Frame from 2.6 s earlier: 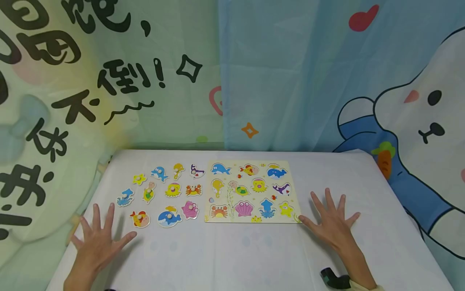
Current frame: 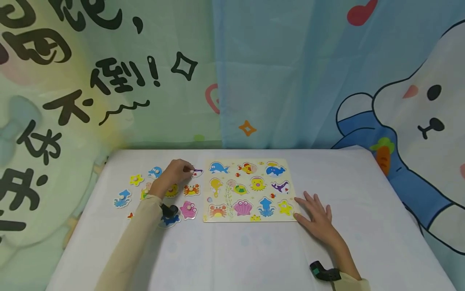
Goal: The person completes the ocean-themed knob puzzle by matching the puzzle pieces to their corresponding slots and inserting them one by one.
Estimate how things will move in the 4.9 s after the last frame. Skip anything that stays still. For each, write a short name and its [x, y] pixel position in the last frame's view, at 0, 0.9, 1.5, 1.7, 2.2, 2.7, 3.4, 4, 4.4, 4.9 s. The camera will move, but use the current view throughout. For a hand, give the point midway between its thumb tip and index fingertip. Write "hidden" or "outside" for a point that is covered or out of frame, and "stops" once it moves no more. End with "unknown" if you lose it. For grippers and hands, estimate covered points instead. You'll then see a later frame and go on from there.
purple and white orca puzzle piece: [195, 171] [195, 171] [201, 169] [212, 171] [234, 177] [250, 178] [278, 185] [283, 187] stops
left hand: [205, 171] [205, 171] [211, 169] [221, 172] [242, 178] [257, 181] [283, 188] [291, 189] stops

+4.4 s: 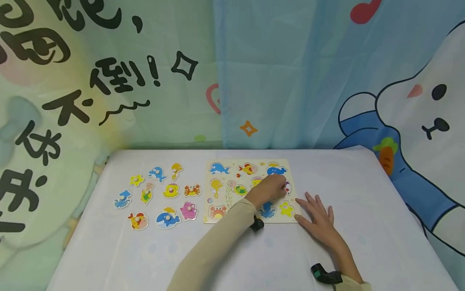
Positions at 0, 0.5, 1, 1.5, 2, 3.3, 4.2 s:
pink shell puzzle piece: [188, 211] [188, 211] [188, 211] [188, 211] [188, 211] [190, 212] [203, 210]
left hand: [292, 189] [292, 189] [292, 190] [288, 197] [242, 234] [204, 208] [213, 206]

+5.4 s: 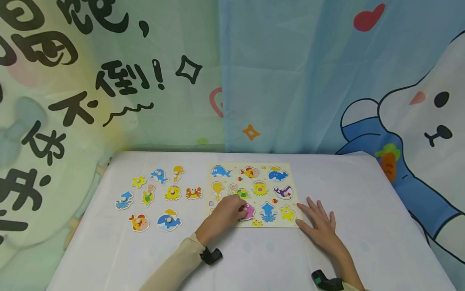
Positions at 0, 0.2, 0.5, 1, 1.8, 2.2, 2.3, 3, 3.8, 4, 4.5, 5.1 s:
green turtle puzzle piece: [148, 196] [148, 196] [148, 196] [148, 196] [148, 196] [148, 196] [148, 196] [148, 196] [148, 195] [149, 195] [156, 194] [201, 192]
left hand: [255, 210] [255, 210] [253, 210] [255, 209] [256, 208] [256, 207] [254, 207] [209, 211] [164, 191] [164, 192] [171, 189] [213, 189]

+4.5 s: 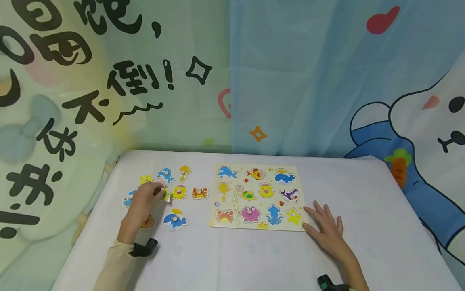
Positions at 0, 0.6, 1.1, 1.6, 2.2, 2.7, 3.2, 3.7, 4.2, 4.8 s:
green turtle puzzle piece: [163, 193] [208, 193] [242, 195] [249, 194] stops
left hand: [178, 189] [219, 190] [249, 192] [258, 192] [257, 193] [258, 190] [256, 193] [255, 194] [255, 194] [235, 218]

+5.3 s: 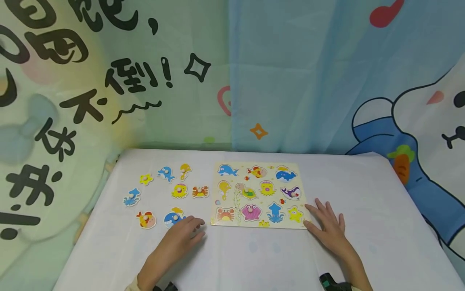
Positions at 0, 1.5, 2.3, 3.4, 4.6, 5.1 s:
light blue dolphin puzzle piece: [166, 172] [166, 173] [186, 169] [228, 170] stops
left hand: [215, 226] [181, 171] [196, 167] [236, 168] stops

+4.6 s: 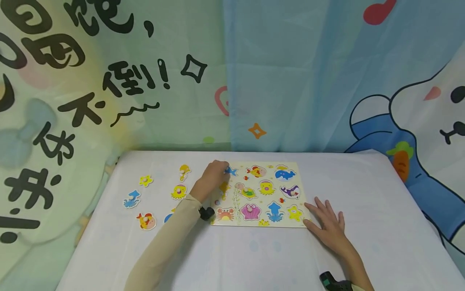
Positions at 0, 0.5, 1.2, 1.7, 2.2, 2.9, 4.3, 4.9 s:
left hand: [239, 172] [237, 169] [208, 189] [189, 215] stops

